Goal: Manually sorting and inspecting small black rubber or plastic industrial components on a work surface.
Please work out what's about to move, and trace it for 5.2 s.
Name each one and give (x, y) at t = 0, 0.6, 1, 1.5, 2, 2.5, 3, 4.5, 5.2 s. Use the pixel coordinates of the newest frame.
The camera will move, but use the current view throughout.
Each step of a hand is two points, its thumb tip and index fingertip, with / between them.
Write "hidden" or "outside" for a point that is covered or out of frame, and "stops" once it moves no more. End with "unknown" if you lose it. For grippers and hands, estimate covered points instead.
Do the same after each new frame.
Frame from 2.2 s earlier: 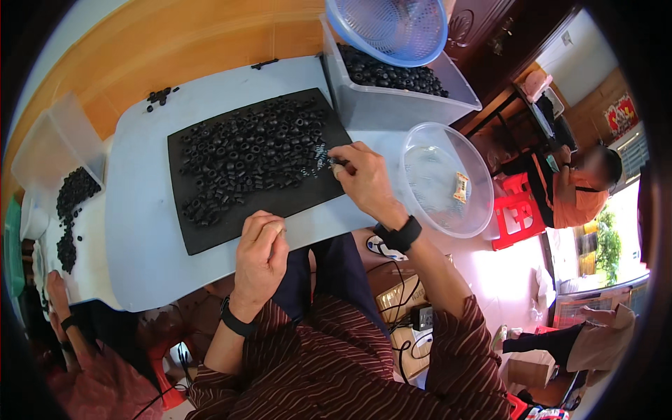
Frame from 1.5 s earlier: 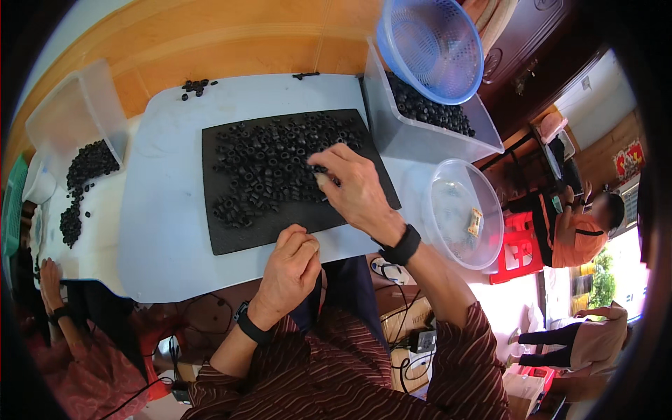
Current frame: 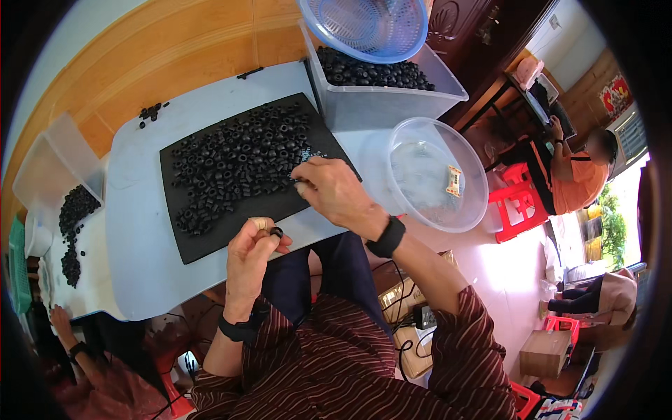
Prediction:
black rounded plastic cap: (276, 232) (276, 226) (272, 222) (283, 224) (281, 224) (277, 227) (281, 226) (275, 221) (269, 208)
tiny bluish metal insert: hidden (306, 178) (282, 211) (286, 219) hidden hidden hidden hidden hidden
left hand: (271, 237)/(278, 225) (275, 232)/(279, 222) (268, 225)/(273, 216) (281, 231)/(285, 222) (281, 230)/(284, 223) (278, 232)/(282, 223) (281, 232)/(284, 224) (275, 229)/(274, 215) (268, 216)/(268, 200)
right hand: (304, 182)/(303, 175) (310, 181)/(310, 172) (294, 206)/(287, 203) (292, 220)/(290, 215) (293, 221)/(287, 217) (285, 223)/(281, 219) (288, 220)/(285, 221) (292, 216)/(281, 213) (301, 200)/(282, 198)

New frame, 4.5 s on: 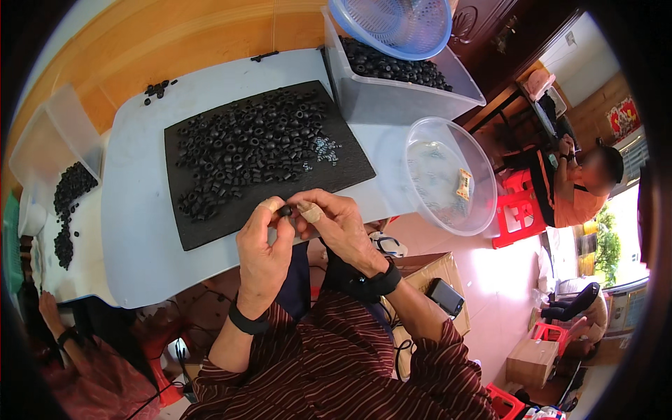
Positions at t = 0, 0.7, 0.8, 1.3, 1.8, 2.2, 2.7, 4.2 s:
black rounded plastic cap: (285, 211) (279, 197) (271, 196) (274, 206) (287, 218) (284, 217) (289, 229) (296, 220)
small black cylindrical plug: hidden hidden hidden hidden hidden hidden (233, 194) (303, 215)
left hand: (284, 220)/(284, 206) (277, 205)/(279, 189) (273, 205)/(274, 192) (270, 213)/(276, 199) (283, 223)/(291, 215) (283, 222)/(291, 216) (286, 237)/(290, 227) (296, 224)/(300, 215)
right hand: (303, 208)/(291, 203) (313, 192)/(292, 187) (315, 191)/(294, 184) (309, 191)/(297, 186) (292, 210)/(285, 207) (292, 209)/(286, 208) (246, 191)/(237, 184) (313, 214)/(304, 208)

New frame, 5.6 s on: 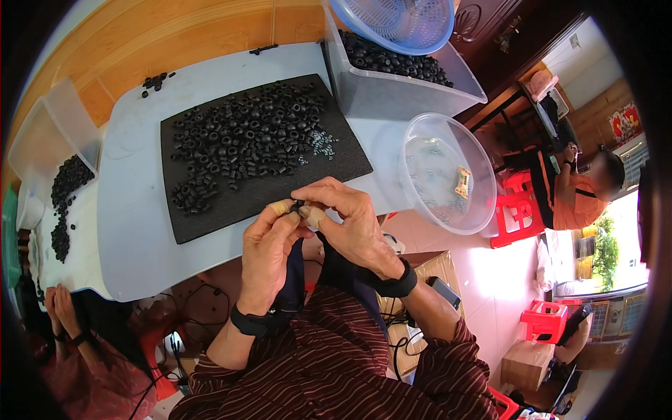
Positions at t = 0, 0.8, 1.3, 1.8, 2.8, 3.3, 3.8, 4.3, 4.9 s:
black rounded plastic cap: (295, 208) (311, 209) (315, 207) (316, 206) (323, 204) (323, 208) (321, 207) (324, 207) (328, 206)
left hand: (291, 215)/(300, 203) (302, 213)/(315, 205) (303, 207)/(315, 203) (305, 207)/(319, 202) (310, 202)/(326, 202) (311, 205)/(327, 211) (316, 209)/(328, 213) (314, 208)/(332, 202) (313, 207)/(328, 211)
right hand: (310, 213)/(297, 193) (314, 221)/(314, 194) (314, 218)/(317, 193) (316, 220)/(320, 192) (324, 213)/(324, 191) (322, 219)/(324, 195) (320, 217)/(323, 194) (322, 219)/(325, 193) (328, 217)/(329, 193)

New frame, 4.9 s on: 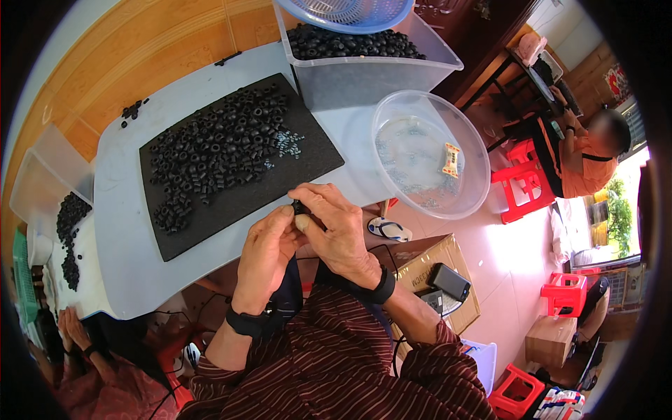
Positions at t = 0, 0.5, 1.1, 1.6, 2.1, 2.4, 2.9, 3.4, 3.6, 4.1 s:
black rounded plastic cap: (298, 207) (303, 212) (301, 211) (290, 208) (292, 212) (301, 212) hidden hidden hidden (313, 215)
left hand: (282, 210)/(300, 212) (292, 214)/(306, 219) (289, 214)/(305, 209) (287, 218)/(289, 205) (291, 220)/(288, 203) (294, 222)/(292, 199) (314, 205)/(312, 196) (313, 209)/(313, 202) (304, 207)/(307, 197) (299, 209)/(315, 219)
right hand: (301, 218)/(296, 194) (305, 220)/(303, 200) (303, 227)/(293, 200) (306, 213)/(295, 196) (298, 211)/(277, 206) (305, 215)/(286, 206) (303, 221)/(289, 214) (304, 228)/(289, 215) (301, 226)/(289, 212) (308, 227)/(307, 203)

